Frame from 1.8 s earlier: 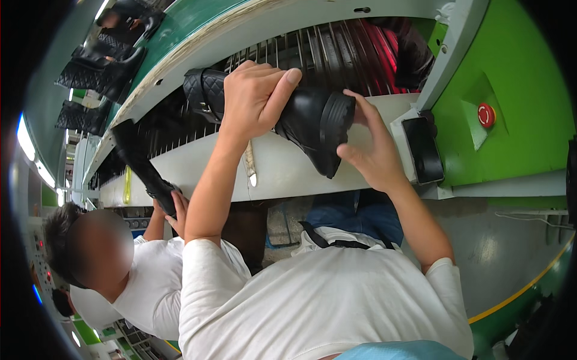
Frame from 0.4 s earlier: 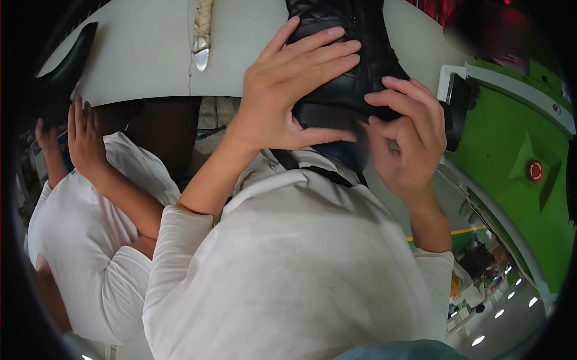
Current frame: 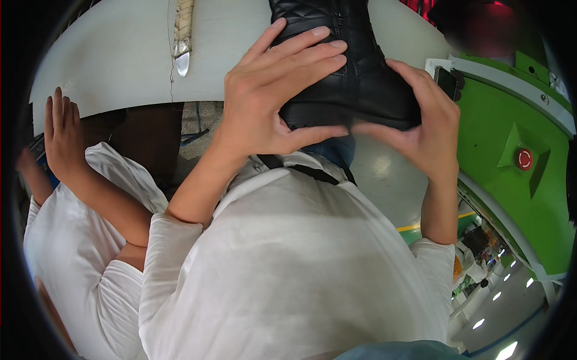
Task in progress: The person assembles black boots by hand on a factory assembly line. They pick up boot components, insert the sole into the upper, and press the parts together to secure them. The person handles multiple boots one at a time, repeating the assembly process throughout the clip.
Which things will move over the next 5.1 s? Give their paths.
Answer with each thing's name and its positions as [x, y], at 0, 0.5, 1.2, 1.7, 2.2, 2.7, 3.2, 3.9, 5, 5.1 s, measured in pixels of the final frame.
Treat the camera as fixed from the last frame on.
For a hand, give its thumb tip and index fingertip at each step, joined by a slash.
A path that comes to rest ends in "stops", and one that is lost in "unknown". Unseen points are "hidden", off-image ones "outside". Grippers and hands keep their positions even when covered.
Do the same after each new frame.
tall black buckled boot: [332, 45] [338, 36] [440, 77] [381, 59] [380, 65] [375, 63] [376, 71] [376, 87] [441, 151] [452, 153]
left hand: [332, 124]/[341, 61] [329, 115]/[338, 56] [330, 132]/[217, 44] [338, 142]/[352, 112] [351, 137]/[363, 108] [353, 136]/[357, 115] [349, 135]/[352, 119] [328, 163]/[337, 141] [352, 229]/[362, 130] [366, 231]/[351, 52]
right hand: [361, 120]/[390, 65] [377, 127]/[395, 72] [363, 206]/[473, 236] [372, 141]/[398, 126] [373, 130]/[380, 127] [365, 134]/[385, 118] [373, 143]/[405, 108] [382, 112]/[390, 78] [452, 165]/[453, 130] [452, 175]/[458, 135]

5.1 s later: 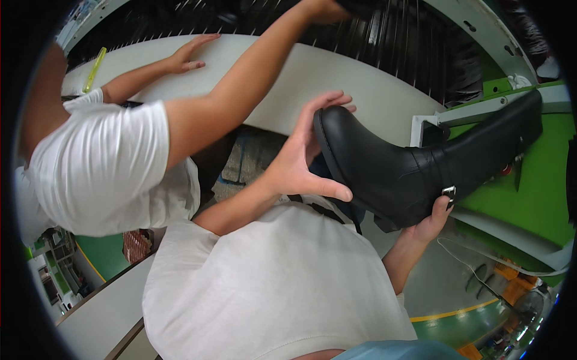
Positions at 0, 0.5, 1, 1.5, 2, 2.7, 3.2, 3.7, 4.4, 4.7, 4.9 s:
tall black buckled boot: [428, 166] [396, 178] [406, 175] [378, 79] hidden hidden hidden hidden hidden hidden hidden
black rubber sole: hidden hidden hidden [504, 8] [504, 8] [504, 8] hidden outside outside [168, 46] [168, 46]
left hand: [353, 201]/[340, 89] [366, 102]/[367, 69] [388, 92]/[396, 51] [346, 79]/[326, 42] unknown
right hand: [441, 199]/[447, 173] [359, 184]/[400, 155] [364, 179]/[384, 158] [327, 123]/[344, 80] [338, 107]/[361, 70] [354, 104]/[361, 88] unknown

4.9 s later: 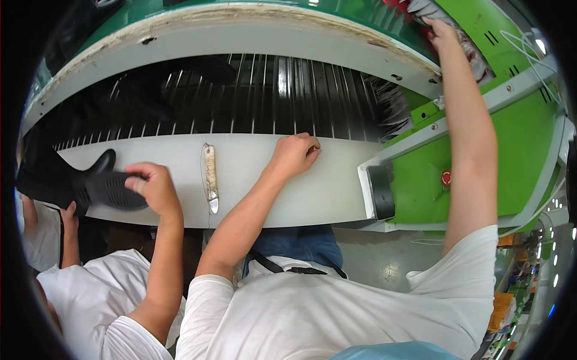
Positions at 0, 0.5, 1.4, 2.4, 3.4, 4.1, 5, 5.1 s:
black rubber sole: hidden [325, 109] [284, 165] [277, 167] [251, 186] stops
tall black buckled boot upper: hidden hidden hidden hidden [358, 170] [375, 212] [373, 222] [374, 225]
left hand: [316, 150]/[316, 149] [238, 92]/[284, 95] [265, 119]/[270, 124] [256, 122]/[258, 126] [360, 211]/[367, 155] [362, 236]/[373, 211] [372, 267]/[403, 266] [373, 267]/[405, 266]
right hand: [421, 17]/[426, 17] [396, 68]/[385, 55] [352, 102]/[366, 96] [347, 66]/[343, 69] [419, 117]/[379, 138] [391, 196]/[378, 205] [382, 215]/[400, 187] [380, 217]/[399, 183]

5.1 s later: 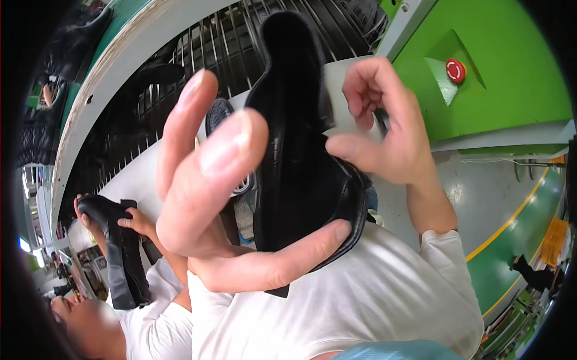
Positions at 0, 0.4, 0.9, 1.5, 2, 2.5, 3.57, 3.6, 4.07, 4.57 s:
black rubber sole: [222, 124] [222, 124] [222, 124] [222, 124] [222, 124] [222, 124] [222, 124] [222, 124] [222, 124] [239, 152]
tall black buckled boot upper: [298, 162] [319, 158] [315, 95] [271, 140] [348, 182] [341, 178] [336, 125] [336, 125] [346, 119] [355, 111]
left hand: [324, 219]/[338, 222] [305, 215]/[309, 207] [278, 203]/[276, 172] [311, 115]/[305, 108] [357, 153]/[345, 154] [318, 78]/[294, 47] [263, 36]/[286, 50] [261, 36]/[285, 51] [269, 30]/[282, 40] [247, 90]/[228, 87]
right hand: [319, 146]/[346, 90] [353, 79]/[355, 85] [339, 91]/[349, 93] [328, 117]/[317, 101] [314, 89]/[299, 107] [325, 121]/[303, 104] [283, 89]/[261, 100] [283, 88]/[261, 100] [317, 71]/[288, 91] [324, 72]/[296, 96]

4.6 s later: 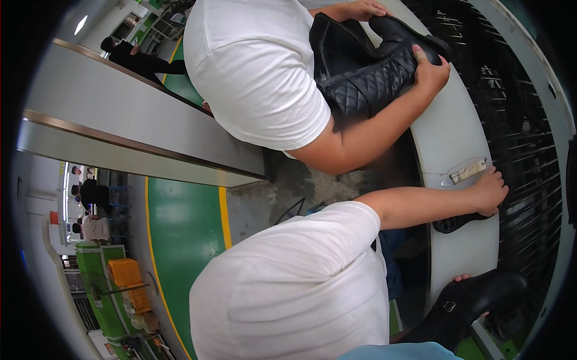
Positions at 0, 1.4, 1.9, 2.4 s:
black rubber sole: [462, 217] [488, 286] [522, 280] [516, 287]
tall black buckled boot upper: [455, 310] [446, 317] [429, 315] [428, 316]
left hand: [493, 214]/[499, 194] [526, 265]/[528, 257] [532, 225]/[521, 269] [528, 236]/[517, 280]
right hand: [489, 293]/[479, 262] [475, 335]/[469, 293] [453, 319]/[446, 265] [448, 317]/[443, 267]

